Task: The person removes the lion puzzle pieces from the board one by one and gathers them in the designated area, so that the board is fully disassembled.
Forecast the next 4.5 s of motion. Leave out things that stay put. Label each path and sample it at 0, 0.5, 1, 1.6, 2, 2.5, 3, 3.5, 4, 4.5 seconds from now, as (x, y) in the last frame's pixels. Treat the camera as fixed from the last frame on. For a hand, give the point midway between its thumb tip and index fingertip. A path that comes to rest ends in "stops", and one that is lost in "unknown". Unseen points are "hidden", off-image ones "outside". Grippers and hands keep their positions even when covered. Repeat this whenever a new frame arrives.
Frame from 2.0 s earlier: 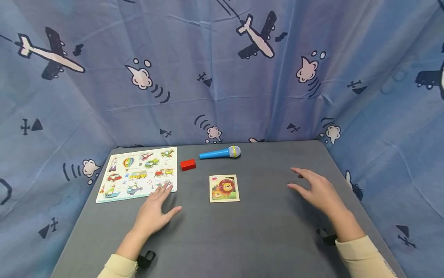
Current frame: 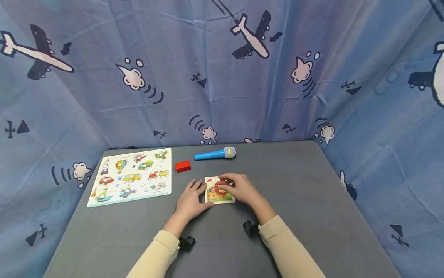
cream jigsaw piece with red spot: (212, 181) (212, 181) (210, 181) (211, 181) (210, 179) (217, 176) (228, 174) (238, 173) (248, 171) (250, 174)
right hand: (226, 182) (218, 181) (217, 181) (217, 181) (216, 179) (222, 176) (233, 172) (243, 169) (253, 168) (256, 170)

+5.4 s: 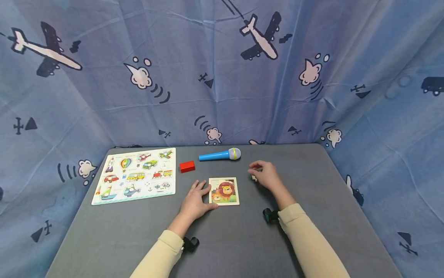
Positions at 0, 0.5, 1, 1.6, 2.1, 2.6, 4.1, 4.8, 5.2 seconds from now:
cream jigsaw piece with mane top: (223, 184) (223, 184) (223, 184) (221, 184) (222, 182) (222, 182) (268, 173) stops
right hand: (256, 168) (243, 172) (229, 180) (225, 184) (226, 182) (227, 180) (277, 170) (276, 170) (267, 162)

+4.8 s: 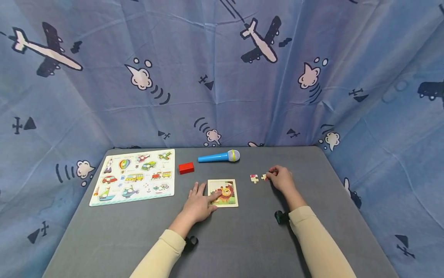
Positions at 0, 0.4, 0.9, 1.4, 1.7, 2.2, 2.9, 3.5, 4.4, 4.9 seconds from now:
green and brown corner jigsaw piece: (230, 185) (230, 185) (230, 185) (230, 185) (229, 185) (229, 185) (245, 178) (272, 174) (279, 177) (279, 178)
right hand: (275, 172) (266, 164) (248, 169) (233, 186) (233, 187) (234, 187) (253, 174) (280, 170) (288, 173) (281, 166)

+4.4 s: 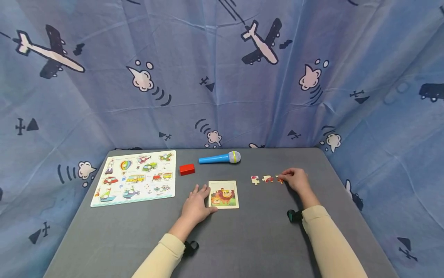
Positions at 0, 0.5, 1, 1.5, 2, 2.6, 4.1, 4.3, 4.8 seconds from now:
green and orange jigsaw piece: (216, 195) (216, 195) (216, 195) (216, 195) (216, 195) (215, 194) (228, 187) (239, 185) (254, 187)
right hand: (288, 174) (281, 168) (261, 170) (245, 177) (228, 187) (221, 194) (237, 182) (247, 181) (264, 185)

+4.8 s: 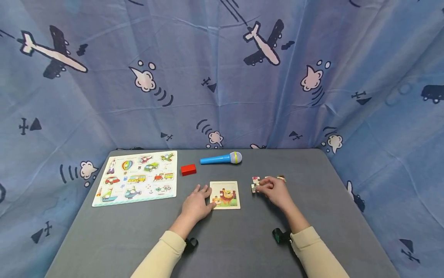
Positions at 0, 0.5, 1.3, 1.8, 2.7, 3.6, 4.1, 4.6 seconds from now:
red-orange lion mane jigsaw piece: (225, 195) (225, 195) (225, 195) (225, 195) (224, 194) (224, 191) (243, 187) (262, 188)
right hand: (265, 186) (269, 188) (264, 178) (241, 181) (231, 193) (230, 189) (247, 184) (268, 183)

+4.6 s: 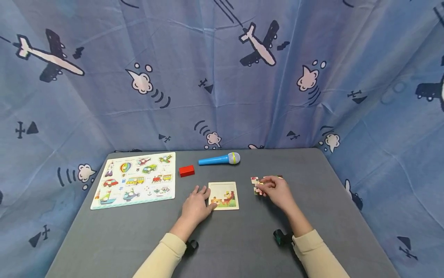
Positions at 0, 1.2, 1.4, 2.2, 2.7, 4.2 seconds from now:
red-orange lion mane jigsaw piece: (260, 188) (271, 191) stops
right hand: (266, 183) (277, 185) (275, 183) (252, 186) (238, 191) (231, 192)

